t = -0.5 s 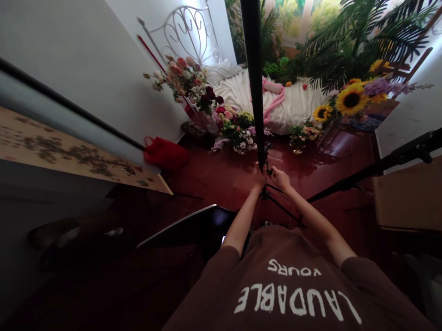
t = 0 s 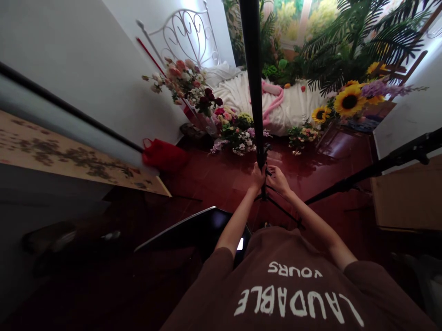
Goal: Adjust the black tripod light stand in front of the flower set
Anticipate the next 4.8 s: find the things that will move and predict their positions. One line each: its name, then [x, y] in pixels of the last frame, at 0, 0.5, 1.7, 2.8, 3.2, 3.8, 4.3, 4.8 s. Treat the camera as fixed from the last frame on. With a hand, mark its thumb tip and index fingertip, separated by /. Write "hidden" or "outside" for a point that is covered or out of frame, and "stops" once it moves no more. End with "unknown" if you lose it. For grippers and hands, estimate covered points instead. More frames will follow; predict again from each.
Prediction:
black tripod light stand: [363, 175] [363, 175] [363, 175] [378, 164] [375, 165] [377, 168] [381, 168] [376, 170]
left hand: [265, 164]/[262, 163] [263, 147]/[258, 143] [264, 157]/[257, 148] [352, 184]/[352, 178] [352, 184]/[351, 178] [352, 185]/[350, 178] [352, 185]/[350, 177] [350, 185]/[349, 174]
right hand: [268, 176]/[267, 167] [270, 186]/[269, 173] [271, 181]/[271, 187] [357, 188]/[356, 192] [358, 192]/[358, 189] [375, 183]/[380, 176] [377, 157]/[388, 145] [353, 177]/[364, 165]

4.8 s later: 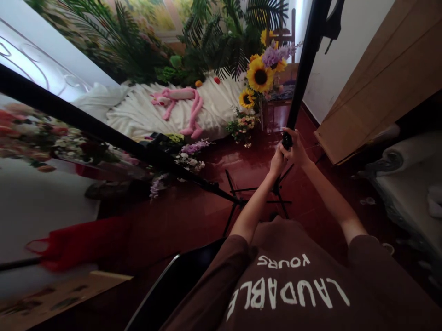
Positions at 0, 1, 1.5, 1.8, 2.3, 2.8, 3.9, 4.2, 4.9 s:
black tripod light stand: [166, 164] [166, 164] [166, 164] [166, 164] [166, 164] [170, 164] [167, 168] [156, 165] [170, 168]
black tripod light stand: [289, 131] [289, 133] [289, 134] [288, 140] stops
left hand: [288, 151]/[283, 142] [289, 151]/[284, 146] [285, 154]/[283, 148] [247, 178]/[246, 178] [197, 185]/[195, 181] [201, 180]/[204, 179] [203, 179]/[204, 178] [204, 179]/[203, 178] [207, 180]/[199, 175]
right hand: [282, 145]/[282, 130] [294, 145]/[292, 142] unknown

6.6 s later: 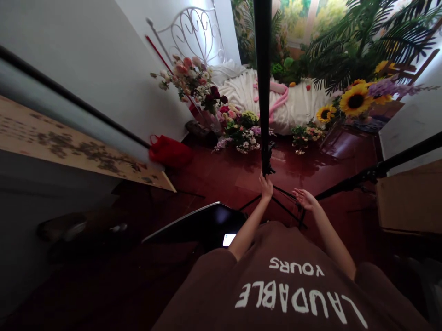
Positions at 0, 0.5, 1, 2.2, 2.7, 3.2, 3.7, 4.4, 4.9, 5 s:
black tripod light stand: [369, 175] [369, 175] [374, 169] [376, 170] [390, 165] [384, 169] [381, 171] [377, 170] [373, 174] [369, 174]
left hand: [267, 174]/[266, 172] [327, 184]/[328, 179] [357, 184]/[357, 179] [354, 185]/[353, 178] [357, 184]/[356, 177] [356, 184]/[355, 178] [356, 184]/[355, 178] [355, 184]/[355, 179] [334, 189]/[331, 184] [316, 190]/[312, 187]
right hand: [298, 191]/[296, 189] [342, 199]/[339, 198] [363, 185]/[360, 188] [354, 170]/[356, 173] [388, 146]/[377, 154] [369, 181]/[378, 170] [365, 190]/[372, 182] [362, 184]/[357, 181] [363, 183]/[359, 178] [363, 186]/[361, 182]

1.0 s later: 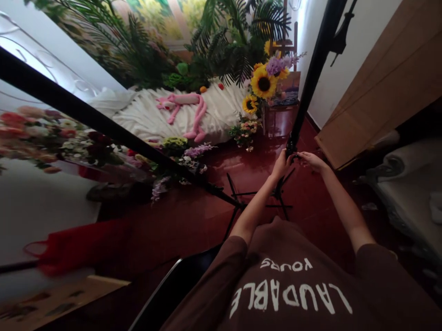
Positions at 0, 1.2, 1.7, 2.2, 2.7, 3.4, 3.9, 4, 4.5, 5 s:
black tripod light stand: [173, 165] [173, 165] [173, 165] [173, 165] [173, 165] [173, 165] [173, 165] [173, 165] [173, 165] [186, 175]
left hand: [292, 156]/[291, 151] [292, 157]/[289, 151] [292, 155]/[290, 150] [292, 156]/[290, 151] [292, 156]/[290, 151] [292, 156]/[290, 152] [280, 170]/[277, 165] [269, 179]/[266, 177] [209, 194]/[207, 190] [209, 183]/[207, 180]
right hand: [297, 153]/[297, 157] [283, 146]/[286, 147] [287, 117]/[288, 126] [294, 150]/[296, 138] [298, 158]/[300, 148] [296, 153]/[293, 152] [296, 151]/[293, 149] [298, 153]/[296, 151] [272, 179]/[273, 180] [225, 186]/[223, 194]

